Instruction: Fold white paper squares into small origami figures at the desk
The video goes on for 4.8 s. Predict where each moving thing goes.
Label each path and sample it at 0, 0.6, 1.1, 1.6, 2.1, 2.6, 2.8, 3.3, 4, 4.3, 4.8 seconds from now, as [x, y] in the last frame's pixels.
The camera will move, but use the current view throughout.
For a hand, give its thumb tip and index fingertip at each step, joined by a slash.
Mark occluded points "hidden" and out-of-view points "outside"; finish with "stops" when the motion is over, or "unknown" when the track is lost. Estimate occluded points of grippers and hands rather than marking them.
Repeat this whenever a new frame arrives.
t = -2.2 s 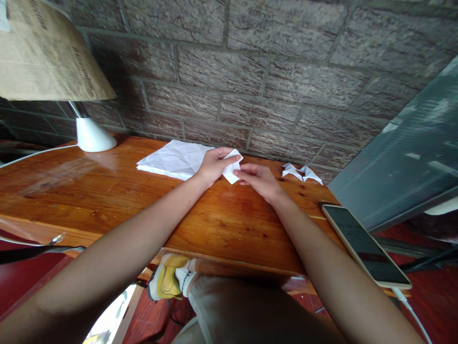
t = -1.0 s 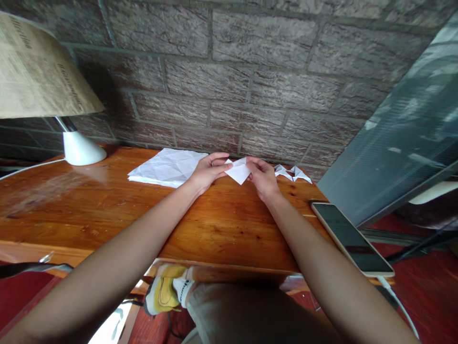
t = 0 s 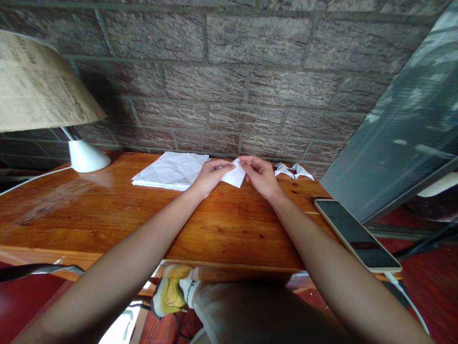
white folded origami paper: [236, 174] [237, 178] [238, 178] [240, 173] [228, 171] [228, 171] [228, 170] [229, 170] [229, 172] [227, 175] [226, 168]
left hand: [237, 166]/[235, 165] [240, 168]/[238, 168] [241, 170]/[239, 169] [238, 165]/[235, 160] [227, 157]/[221, 154] [234, 161]/[229, 158] [235, 162]/[230, 158] [235, 164]/[231, 159] [232, 158]/[230, 160] [231, 155]/[229, 163] [234, 162]/[229, 161]
right hand: [239, 161]/[237, 160] [237, 163]/[235, 164] [238, 162]/[237, 166] [244, 157]/[243, 161] [237, 164]/[238, 168] [233, 167]/[234, 174] [235, 165]/[236, 176] [234, 165]/[236, 176] [230, 169]/[236, 177] [229, 170]/[234, 177] [231, 171]/[232, 177]

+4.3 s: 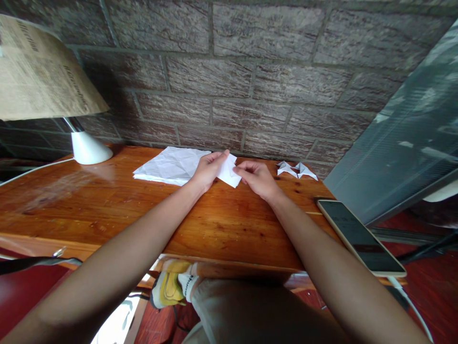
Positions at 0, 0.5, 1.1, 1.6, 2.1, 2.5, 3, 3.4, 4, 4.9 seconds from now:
white folded origami paper: [229, 171] [228, 164] [228, 162] [228, 163] [232, 167] [234, 170] [242, 176] [236, 163] [233, 162] [238, 161]
left hand: [233, 151]/[231, 159] [236, 158]/[231, 157] [236, 161]/[231, 157] [240, 166]/[234, 160] [233, 158]/[232, 160] [236, 156]/[235, 161] [242, 170]/[240, 171] [238, 162]/[235, 161] [235, 158]/[230, 158] [240, 167]/[239, 160]
right hand: [232, 166]/[236, 174] [233, 167]/[234, 174] [237, 158]/[237, 172] [237, 160]/[237, 169] [240, 159]/[240, 166] [241, 162]/[241, 169] [243, 160]/[244, 157] [247, 162]/[243, 153] [232, 179]/[230, 166] [237, 164]/[237, 168]

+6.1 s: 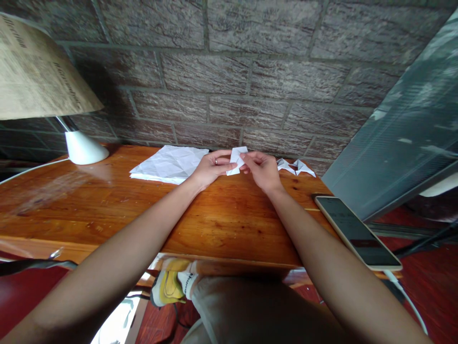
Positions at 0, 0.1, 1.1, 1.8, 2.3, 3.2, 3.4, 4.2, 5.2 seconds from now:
left hand: [239, 165]/[237, 152] [239, 166]/[237, 147] [237, 169]/[240, 156] [241, 170]/[243, 157] [240, 175]/[242, 158] [239, 174]/[240, 156] [237, 171]/[238, 152] [239, 161]/[233, 149] [237, 158]/[226, 151]
right hand: [240, 152]/[241, 158] [241, 151]/[243, 159] [239, 155]/[240, 162] [240, 153]/[243, 159] [240, 154]/[242, 159] [239, 154]/[244, 150] [242, 149]/[246, 146] [239, 153]/[243, 153] [238, 154]/[238, 153]

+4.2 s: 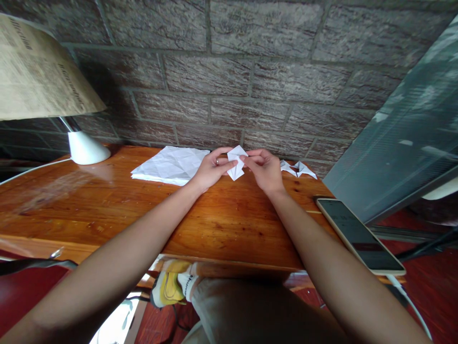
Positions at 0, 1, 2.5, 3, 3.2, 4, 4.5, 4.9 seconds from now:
white folded origami paper: [237, 162] [235, 164] [230, 161] [228, 159] stops
left hand: [240, 162]/[234, 150] [238, 160]/[227, 152] [234, 157]/[226, 154] [231, 154]/[223, 152] stops
right hand: [240, 155]/[244, 155] [239, 155]/[239, 155] [234, 158]/[241, 156] [230, 169]/[231, 174] [228, 169]/[232, 175] [228, 172]/[227, 170] stops

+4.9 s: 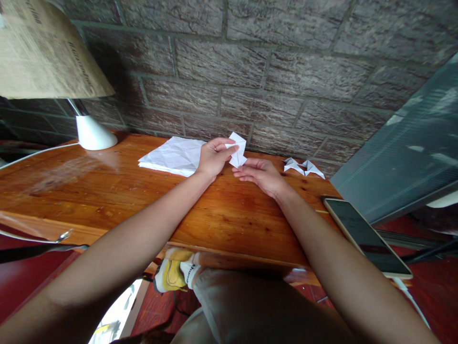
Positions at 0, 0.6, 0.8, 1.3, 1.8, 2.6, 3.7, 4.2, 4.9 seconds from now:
right hand: [235, 168]/[235, 165] [238, 163]/[236, 164] [238, 165]/[235, 164] [234, 166]/[236, 165] [237, 166]/[236, 160] [236, 169]/[234, 158] [241, 154]/[238, 164] [243, 153]/[240, 163] [244, 153]/[242, 157]

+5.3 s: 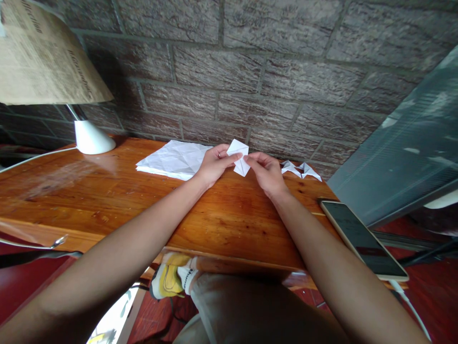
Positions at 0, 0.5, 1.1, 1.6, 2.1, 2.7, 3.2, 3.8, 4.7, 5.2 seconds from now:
white folded origami paper: [239, 157] [242, 155] [241, 154] [242, 153] [244, 156] [242, 164] [241, 161] [244, 157] [242, 147] [244, 150]
left hand: [244, 155]/[238, 152] [248, 162]/[243, 153] [246, 158]/[241, 160] [247, 159]/[243, 160] [248, 163]/[245, 160] [247, 162]/[242, 158] [247, 161]/[241, 158] [244, 160]/[242, 155] [242, 152]/[234, 152] [244, 152]/[237, 154]
right hand: [243, 156]/[243, 160] [246, 154]/[246, 158] [243, 155]/[243, 159] [244, 156]/[244, 159] [246, 156]/[247, 157] [243, 159]/[244, 155] [243, 159]/[244, 156] [247, 158]/[246, 158] [242, 158]/[244, 152] [248, 152]/[252, 146]

